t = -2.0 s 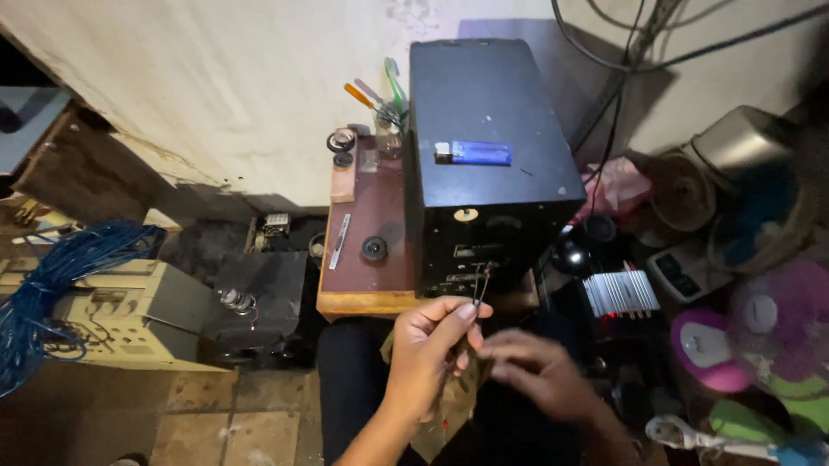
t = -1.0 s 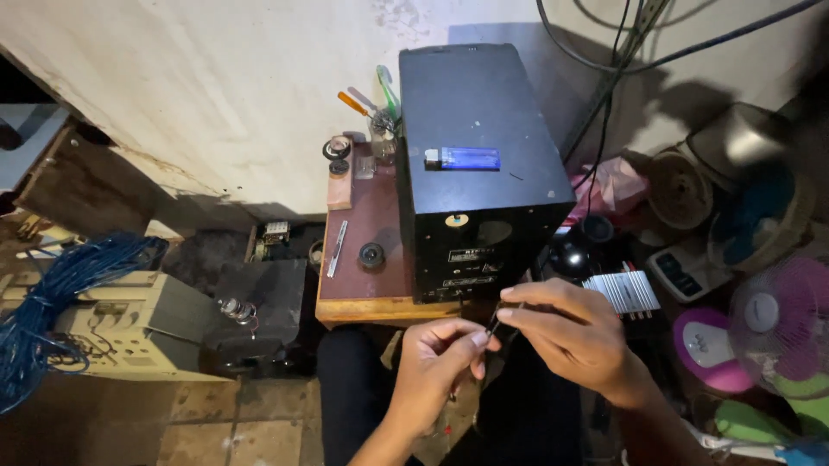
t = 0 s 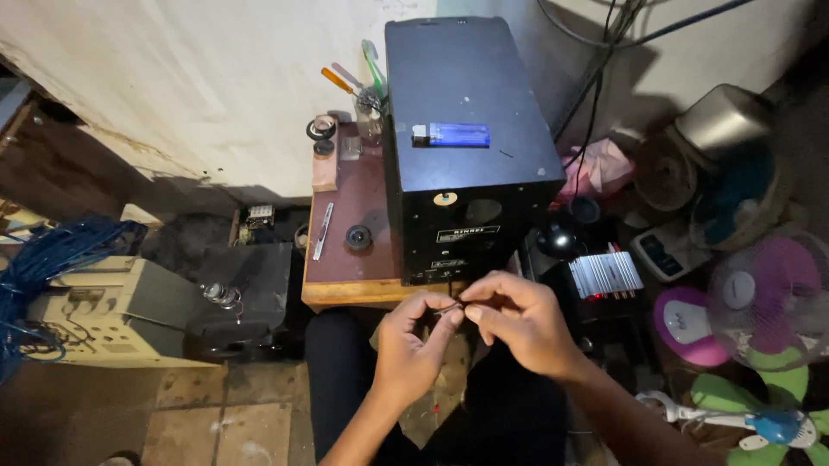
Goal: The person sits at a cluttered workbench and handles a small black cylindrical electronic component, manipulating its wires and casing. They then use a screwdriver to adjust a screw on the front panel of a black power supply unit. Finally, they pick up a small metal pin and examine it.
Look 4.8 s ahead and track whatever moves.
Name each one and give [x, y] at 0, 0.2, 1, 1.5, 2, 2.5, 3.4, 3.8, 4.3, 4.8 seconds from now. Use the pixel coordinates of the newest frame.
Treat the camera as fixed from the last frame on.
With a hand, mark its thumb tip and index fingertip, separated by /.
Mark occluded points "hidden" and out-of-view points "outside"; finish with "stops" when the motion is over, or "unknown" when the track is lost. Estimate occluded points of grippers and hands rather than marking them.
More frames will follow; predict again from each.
thin black wire: [459, 307] [459, 306] [461, 314] [467, 310] [471, 315] [467, 316] [488, 311] [519, 319] [515, 313] [481, 297]
left hand: [459, 311]/[458, 313] [455, 313]/[457, 306] [460, 317]/[459, 320] [458, 305]/[462, 316] [469, 316]/[469, 322] [465, 309]/[467, 321] [477, 306]/[480, 319] [513, 322]/[514, 329] [514, 318]/[516, 315] [480, 302]/[482, 296]
right hand: [471, 311]/[464, 302] [467, 310]/[469, 297] [470, 319]/[469, 312] [475, 313]/[477, 301] [481, 314]/[487, 328] [482, 315]/[476, 305] [500, 327]/[504, 296] [531, 322]/[527, 316] [515, 305]/[532, 323] [483, 290]/[490, 306]

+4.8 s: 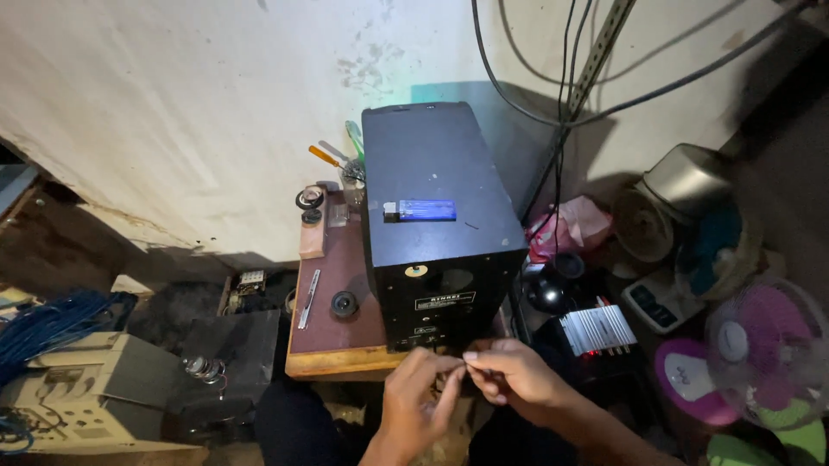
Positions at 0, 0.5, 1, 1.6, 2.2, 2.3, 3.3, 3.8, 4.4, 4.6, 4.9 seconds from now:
thin black wire: [462, 364] [454, 346] [450, 350] [445, 352] [458, 357] [458, 358] [462, 375] [467, 387] stops
left hand: [459, 371]/[460, 364] [450, 348]/[451, 355] [450, 353]/[453, 354] [439, 352]/[443, 353] [455, 362]/[456, 364] [450, 359]/[457, 366] [457, 376]/[469, 381] [463, 408]/[466, 407] [463, 396]/[466, 388] stops
right hand: [465, 355]/[473, 372] [458, 336]/[468, 363] [463, 348]/[453, 352] [456, 352]/[450, 335] [467, 359]/[472, 370] [468, 361]/[472, 368] [469, 354]/[459, 358] [470, 382]/[471, 379] [478, 387]/[478, 394] [477, 386]/[483, 397] [476, 381]/[483, 391]

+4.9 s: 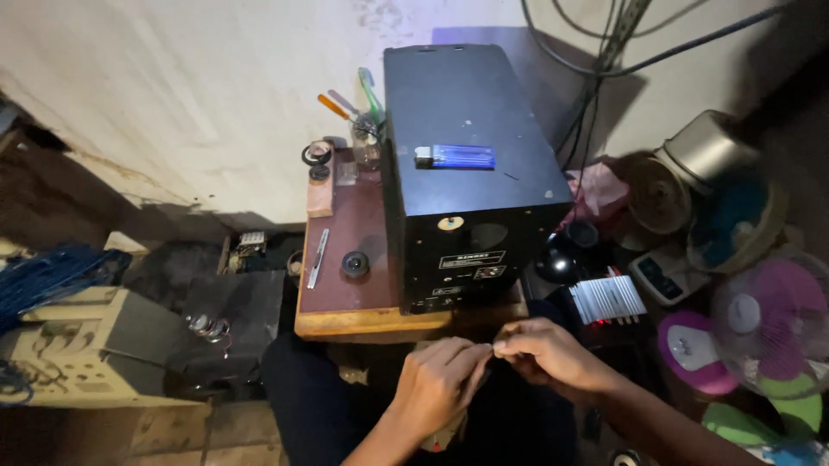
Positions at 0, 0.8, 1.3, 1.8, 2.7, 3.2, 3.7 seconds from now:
thin black wire: [494, 349] [483, 353] [469, 366] [372, 353] [355, 256] [339, 243] [345, 237]
small black cylindrical component: [355, 265] [355, 265] [355, 265] [355, 265] [350, 267] [307, 207] [316, 196]
left hand: [487, 359]/[490, 350] [472, 364]/[477, 356] [455, 361]/[456, 368] [350, 266]/[355, 276] [349, 279]/[342, 271] [319, 222]/[309, 205] [331, 200]/[316, 192]
right hand: [496, 346]/[504, 357] [495, 345]/[495, 361] [483, 347]/[464, 364] [406, 404]/[384, 400] [371, 291]/[361, 272] [367, 275]/[365, 259] [362, 280]/[362, 273]

